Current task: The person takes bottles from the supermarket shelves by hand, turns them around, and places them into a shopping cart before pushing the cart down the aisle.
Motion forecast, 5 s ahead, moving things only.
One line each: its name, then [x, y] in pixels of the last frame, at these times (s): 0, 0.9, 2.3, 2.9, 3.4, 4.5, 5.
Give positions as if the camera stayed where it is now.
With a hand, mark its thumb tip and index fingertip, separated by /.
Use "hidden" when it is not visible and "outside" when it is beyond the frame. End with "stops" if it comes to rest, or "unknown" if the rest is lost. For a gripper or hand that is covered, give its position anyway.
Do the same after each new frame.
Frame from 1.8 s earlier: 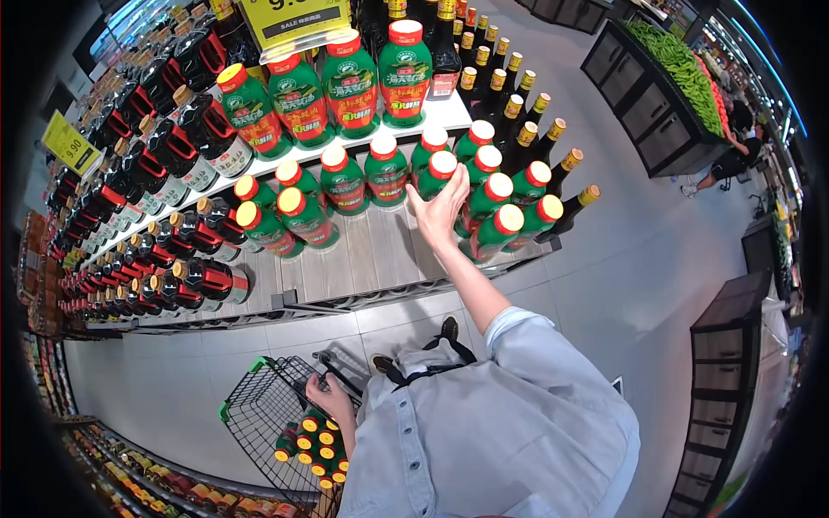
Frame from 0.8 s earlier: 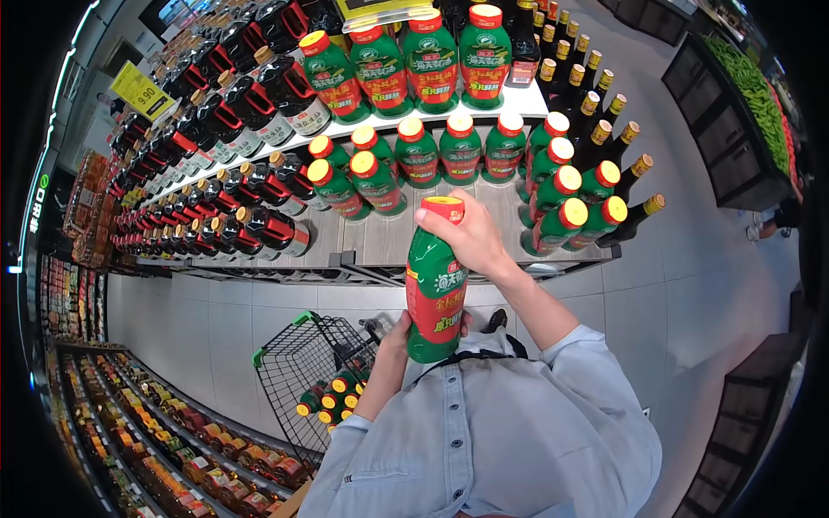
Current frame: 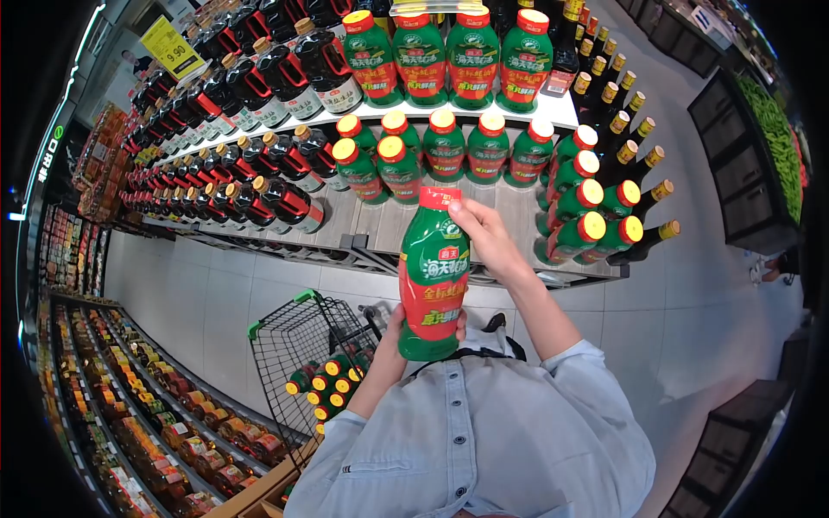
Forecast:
green oyster sauce bottle with red label: [434, 275] [459, 267] [293, 350] [336, 344] [339, 342] hidden hidden
green oyster sauce bottle with red label: [530, 155] [530, 155] [530, 155] [530, 155] [530, 155] [527, 161] [450, 265]
left hand: [382, 301]/[466, 295] [460, 337]/[423, 284] [291, 350]/[277, 355] [345, 348]/[330, 347] [338, 348]/[325, 345] [387, 325]/[378, 315] [405, 288]/[428, 280]
right hand: [452, 204]/[437, 209] [505, 266]/[425, 253] [424, 332]/[424, 304] [435, 343]/[444, 327] [436, 325]/[447, 309] [512, 149]/[540, 145] [449, 209]/[472, 213]

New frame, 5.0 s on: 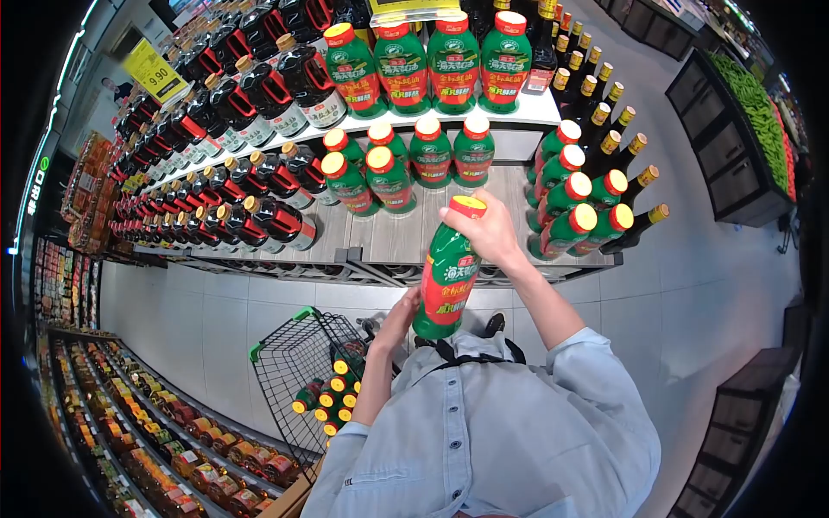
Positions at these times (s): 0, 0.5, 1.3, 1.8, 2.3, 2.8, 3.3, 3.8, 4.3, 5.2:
green oyster sauce bottle with red label: [448, 269] [421, 289] [447, 277] [443, 277] [382, 332] [288, 365] [306, 379] [324, 370] [311, 372] hidden
green oyster sauce bottle with red label: [473, 152] [473, 152] [473, 152] [473, 152] [473, 152] [473, 152] [473, 152] [473, 152] [473, 152] [421, 279]
left hand: [406, 296]/[427, 286] [380, 307]/[451, 312] [455, 358]/[412, 301] [452, 362]/[413, 306] [370, 332]/[348, 323] [271, 379]/[262, 387] [300, 373]/[295, 387] [318, 371]/[314, 386] [320, 366]/[311, 371] [360, 307]/[385, 300]
right hand: [444, 213]/[466, 215] [416, 222]/[422, 223] [487, 246]/[411, 237] [481, 248]/[402, 240] [398, 361]/[369, 306] [363, 349]/[349, 318] [442, 338]/[446, 323] [438, 341]/[446, 326] [464, 163]/[504, 150] [410, 232]/[420, 235]

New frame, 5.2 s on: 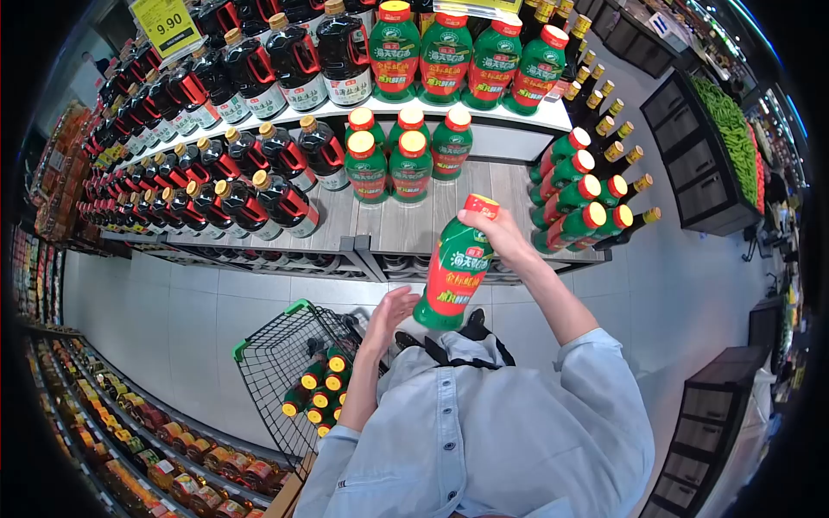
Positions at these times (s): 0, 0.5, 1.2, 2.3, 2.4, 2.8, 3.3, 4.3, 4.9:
green oyster sauce bottle with red label: [456, 265] [440, 297] [468, 295] [468, 311] [466, 312] [456, 308] [488, 291] [460, 324] [306, 371]
left hand: [387, 296]/[408, 289] [398, 319]/[466, 320] [435, 322]/[511, 293] [428, 342]/[512, 323] [428, 344]/[511, 324] [428, 352]/[494, 313] [514, 342]/[467, 292] [450, 330]/[427, 308] [291, 393]/[287, 403]
right hand: [463, 216]/[464, 220] [463, 238]/[444, 249] [513, 248]/[483, 248] [518, 312]/[488, 261] [514, 314]/[488, 261] [503, 296]/[483, 274] [514, 294]/[462, 286] [482, 351]/[460, 297] [430, 336]/[416, 304]

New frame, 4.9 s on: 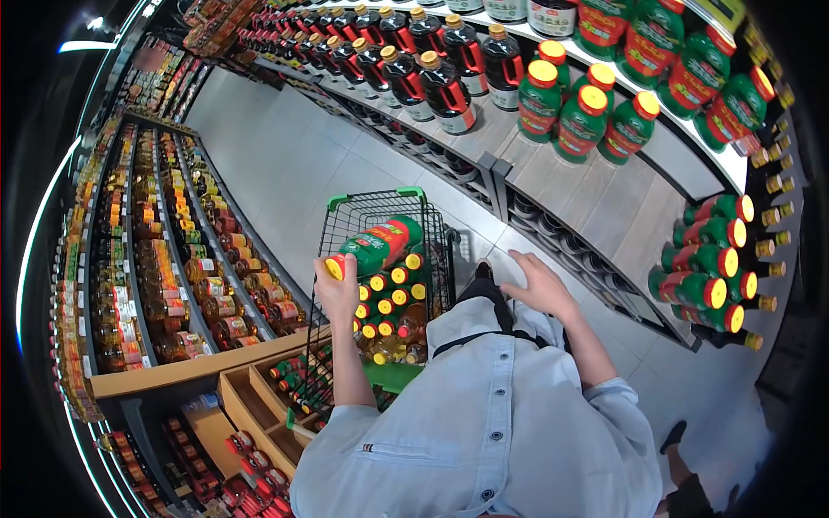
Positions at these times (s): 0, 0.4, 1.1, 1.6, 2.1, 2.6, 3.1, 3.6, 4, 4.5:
green oyster sauce bottle with red label: [377, 246] [354, 245] [374, 250] [368, 245] [368, 245] hidden hidden hidden hidden hidden
green oyster sauce bottle with red label: [580, 124] [580, 124] [580, 124] [582, 125] [579, 153] [560, 240] [563, 272] [554, 264] [556, 264] [575, 265]
left hand: [349, 255]/[340, 262] [341, 245]/[330, 257] [361, 247]/[368, 261] [398, 246]/[383, 243] [441, 236]/[438, 228] [515, 248]/[575, 288] [507, 310]/[584, 319] [504, 304]/[584, 303] [511, 304]/[584, 302] [563, 341]/[581, 295]
right hand: [505, 289]/[514, 251] [531, 298]/[544, 279] [529, 285]/[545, 279] [571, 130]/[614, 121] [567, 143]/[604, 137] [592, 209]/[588, 192] outside/[672, 472] outside outside [627, 332]/[671, 273]

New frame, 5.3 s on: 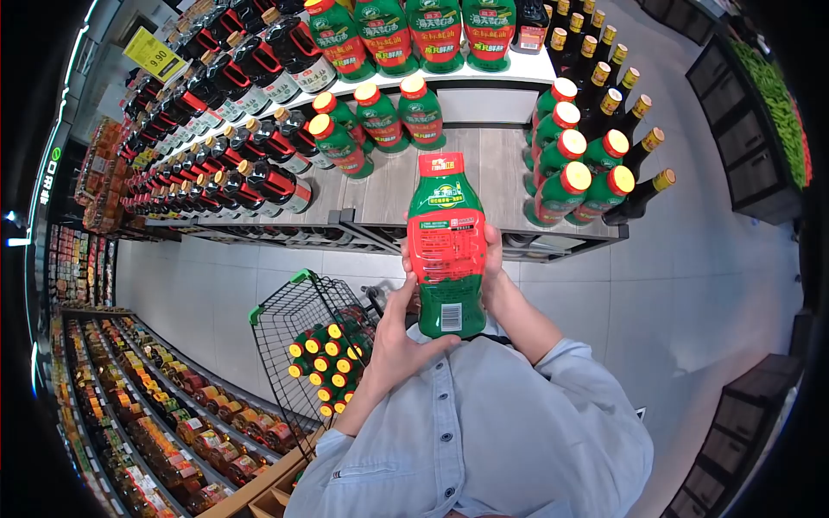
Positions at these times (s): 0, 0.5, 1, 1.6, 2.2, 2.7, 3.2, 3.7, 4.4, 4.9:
green oyster sauce bottle with red label: [446, 246] [436, 251] [381, 298] [265, 337] [298, 315] [303, 309] [289, 308] hidden hidden hidden
green oyster sauce bottle with red label: [421, 115] [421, 115] [421, 115] [421, 115] [421, 115] [421, 115] [421, 115] [400, 181] [418, 262] [419, 264]
left hand: [453, 339]/[411, 273] [420, 304]/[393, 263] [397, 297]/[363, 275] [258, 344]/[254, 358] [302, 314]/[296, 327] [309, 315]/[297, 325] [328, 308]/[320, 302] [340, 279]/[345, 273] [367, 298]/[440, 297] [401, 319]/[431, 290]
right hand: [497, 222]/[412, 226] [455, 249]/[414, 230] [404, 313]/[409, 258] [454, 305]/[449, 276] [441, 295]/[449, 280] [414, 260]/[426, 246] [412, 118]/[436, 92] [389, 180]/[414, 154] [432, 214]/[413, 213] [443, 216]/[417, 222]

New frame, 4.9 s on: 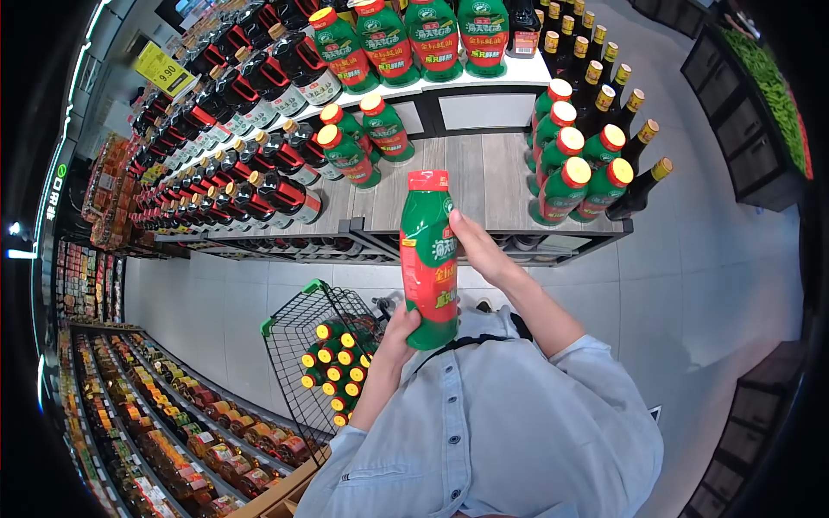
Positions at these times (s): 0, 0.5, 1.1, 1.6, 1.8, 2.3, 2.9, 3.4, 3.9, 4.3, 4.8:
green oyster sauce bottle with red label: [430, 262] [448, 246] [450, 243] [446, 237] [435, 234] [413, 253] [417, 262] [419, 275] [337, 324] [269, 331] [309, 330]
left hand: [414, 314]/[443, 286] [461, 329]/[419, 279] [454, 320]/[426, 286] [454, 325]/[421, 276] [458, 300]/[413, 254] [384, 311]/[444, 277] [388, 262]/[420, 243] [421, 300]/[420, 287] [316, 335]/[294, 329] [262, 338]/[257, 352] [303, 328]/[296, 342]
right hand: [451, 212]/[426, 220] [480, 229]/[417, 230] [489, 230]/[413, 232] [481, 225]/[414, 223] [440, 225]/[419, 217] [425, 251]/[419, 202] [431, 287]/[423, 237] [420, 296]/[408, 262] [365, 323]/[343, 301] [425, 293]/[425, 278] [449, 299]/[457, 289]

